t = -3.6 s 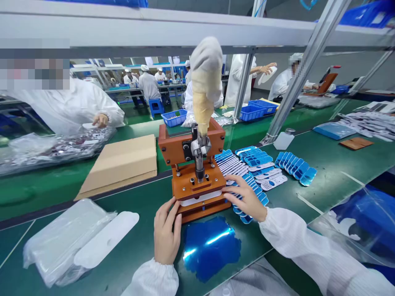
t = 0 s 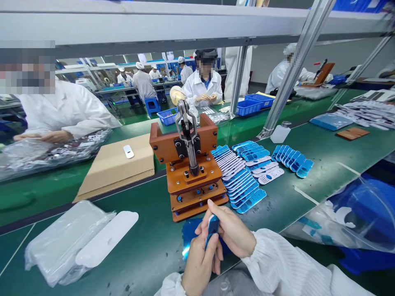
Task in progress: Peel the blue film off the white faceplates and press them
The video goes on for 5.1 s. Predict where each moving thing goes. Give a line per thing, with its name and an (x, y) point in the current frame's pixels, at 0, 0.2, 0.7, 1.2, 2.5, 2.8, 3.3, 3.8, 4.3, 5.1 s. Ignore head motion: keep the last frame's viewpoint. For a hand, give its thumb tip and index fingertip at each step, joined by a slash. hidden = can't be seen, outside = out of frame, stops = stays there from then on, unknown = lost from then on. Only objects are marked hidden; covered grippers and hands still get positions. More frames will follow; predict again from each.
cloth-wrapped press lever: (178, 95) (178, 95) (178, 95) (178, 95) (178, 95) (178, 76) (198, 79) stops
white printed faceplate: (212, 231) (204, 243) (206, 251) (200, 255) (219, 201) (201, 195) (198, 196) stops
white oval cover with hole: (107, 238) (107, 238) (107, 238) (107, 238) (107, 238) (111, 236) (114, 233) (112, 234) (181, 246) (209, 195)
blue protective film: (212, 231) (205, 241) (206, 249) (202, 253) hidden hidden hidden hidden hidden hidden
left hand: (219, 231)/(223, 253) (212, 228)/(219, 230) (205, 225)/(218, 232) (198, 221)/(216, 244) (173, 191)/(162, 168) (184, 81)/(179, 57) (127, 224)/(121, 219) (119, 227)/(112, 233) (186, 231)/(183, 240) (166, 210)/(165, 205)
right hand: (211, 196)/(202, 223) (209, 203)/(208, 209) (212, 211)/(216, 215) (216, 219)/(215, 223) (230, 212)/(227, 200) (214, 194)/(212, 184) (209, 192)/(206, 178) (214, 189)/(212, 179) (214, 235)/(207, 212) (225, 195)/(221, 186)

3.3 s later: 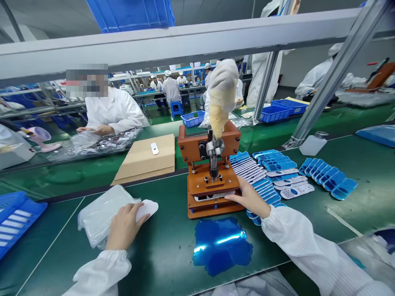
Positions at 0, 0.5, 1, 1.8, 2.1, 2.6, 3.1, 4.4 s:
white printed faceplate: (215, 196) (214, 196) (213, 195) (213, 195) hidden hidden hidden (153, 176)
white oval cover with hole: (139, 214) (138, 215) (195, 238) (225, 197) (215, 196) (215, 196) (214, 195) (153, 176)
left hand: (150, 209)/(146, 203) (144, 210)/(138, 214) (201, 225)/(197, 233) (184, 203)/(183, 198) (192, 205)/(189, 191) (192, 207)/(195, 198) (185, 207)/(184, 194) (147, 179)/(146, 191)
right hand: (225, 194)/(223, 181) (230, 192)/(229, 182) (228, 236)/(222, 212) (242, 200)/(239, 190) (230, 195)/(227, 183) (231, 195)/(228, 183) (252, 160)/(243, 152) (287, 199)/(282, 195)

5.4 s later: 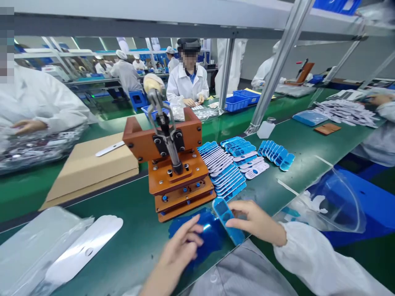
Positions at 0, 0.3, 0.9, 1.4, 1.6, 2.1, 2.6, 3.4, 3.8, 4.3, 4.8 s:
cloth-wrapped press lever: (154, 85) (154, 85) (154, 85) (154, 85) (154, 85) (154, 85) (154, 85) (147, 55) (161, 67) stops
white printed faceplate: (228, 220) (180, 245) (187, 252) (185, 267) (186, 272) (165, 248) (127, 247) (185, 196) stops
white oval cover with hole: (85, 250) (85, 250) (85, 250) (85, 250) (85, 250) (85, 250) (85, 250) (85, 250) (85, 250) (89, 249) (147, 254)
blue protective film: (228, 220) (183, 240) (191, 248) (188, 263) (188, 268) (177, 258) (202, 230) hidden hidden hidden hidden
left hand: (195, 238)/(200, 225) (185, 222)/(194, 219) (194, 230)/(202, 253) (184, 227)/(203, 261) (185, 227)/(202, 267) (146, 226)/(162, 217) (97, 252)/(105, 231) (145, 50)/(143, 26) (109, 198)/(112, 186) (103, 242)/(93, 245) (155, 247)/(151, 259)
right hand: (224, 225)/(223, 223) (198, 215)/(193, 206) (192, 201)/(188, 217) (194, 217)/(197, 222) (196, 222)/(199, 226) (193, 256)/(196, 262) (213, 223)/(214, 217) (205, 191)/(203, 182) (199, 189)/(195, 177) (208, 184)/(205, 178) (205, 224)/(197, 206)

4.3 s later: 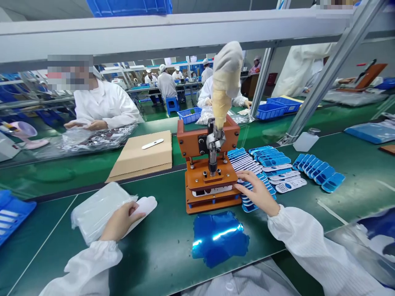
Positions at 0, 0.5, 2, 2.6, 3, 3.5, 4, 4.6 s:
cloth-wrapped press lever: (226, 78) (226, 78) (226, 78) (222, 75) (228, 166) (206, 93) stops
white printed faceplate: (212, 191) (212, 191) hidden hidden hidden (218, 186) (185, 169) (152, 151)
white oval cover with hole: (136, 214) (180, 228) (213, 190) (211, 189) (213, 188) (216, 186) (187, 171) (152, 151)
white printed faceplate: hidden hidden hidden hidden hidden (257, 201) (257, 201) (253, 193)
blue protective film: hidden hidden hidden hidden hidden hidden (257, 202) (252, 194)
left hand: (145, 211)/(138, 212) (188, 224)/(182, 234) (190, 201)/(193, 193) (176, 199)/(176, 191) (175, 200)/(179, 197) (206, 193)/(207, 185) unknown
right hand: (236, 183)/(233, 178) (232, 218)/(225, 200) (226, 188)/(222, 178) (256, 100)/(229, 78) (201, 156)/(216, 161) (234, 120)/(234, 111) (265, 220)/(260, 205) (261, 214)/(256, 200)

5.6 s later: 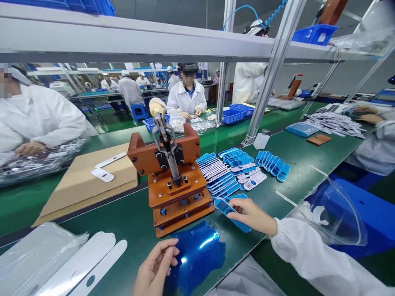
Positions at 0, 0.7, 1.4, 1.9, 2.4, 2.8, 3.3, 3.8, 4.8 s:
cloth-wrapped press lever: (157, 107) (157, 107) (157, 107) (157, 107) (157, 107) (157, 107) (157, 107) (167, 96) (170, 94)
white printed faceplate: (233, 215) (191, 258) (190, 257) (187, 276) (170, 260) (78, 279) (186, 230) (186, 208) (183, 208)
white oval cover with hole: (99, 271) (99, 271) (99, 271) (99, 271) (99, 271) (99, 271) (99, 271) (103, 276) (114, 287)
blue protective film: (233, 215) (192, 257) (191, 257) (187, 276) (178, 270) (200, 244) hidden hidden hidden
left hand: (175, 245)/(177, 238) (195, 235)/(199, 230) (193, 238)/(201, 260) (186, 233)/(201, 277) (155, 235)/(170, 227) (35, 289)/(64, 260) (162, 239)/(152, 215) (169, 130)/(151, 56) (129, 277)/(121, 285)
right hand: (225, 217)/(229, 219) (188, 221)/(183, 225) (192, 229)/(197, 229) (196, 231)/(199, 234) (194, 259)/(196, 268) (212, 234)/(215, 239) (211, 233)/(208, 218) (197, 203)/(194, 190) (214, 213)/(211, 207)

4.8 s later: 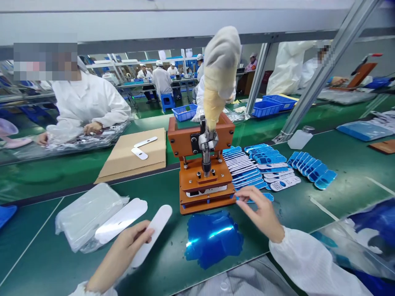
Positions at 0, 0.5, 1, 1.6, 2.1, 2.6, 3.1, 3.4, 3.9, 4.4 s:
cloth-wrapped press lever: (220, 72) (220, 72) (220, 72) (220, 72) (215, 73) (205, 85) (199, 91) stops
white printed faceplate: (207, 191) (207, 191) hidden hidden hidden (207, 189) (147, 207) (139, 155) (148, 147) (148, 147)
white oval cover with hole: (151, 235) (213, 203) (205, 191) (207, 190) (212, 190) (211, 191) (145, 206) (138, 155) (148, 147) (148, 147)
faceplate with blue film: (260, 197) (260, 197) (260, 197) (260, 197) (260, 197) (260, 197) (254, 198) (255, 202) (219, 218) (207, 231)
left hand: (159, 233)/(153, 236) (194, 201)/(191, 214) (181, 198)/(184, 190) (184, 202)/(187, 194) (169, 201)/(173, 195) (189, 194)/(192, 188) (140, 204)/(141, 216) (144, 161)/(146, 161) (207, 222)/(214, 209) (212, 219)/(214, 232)
right hand: (237, 201)/(234, 195) (228, 205)/(225, 192) (220, 189)/(219, 178) (229, 192)/(225, 188) (220, 101)/(199, 92) unknown

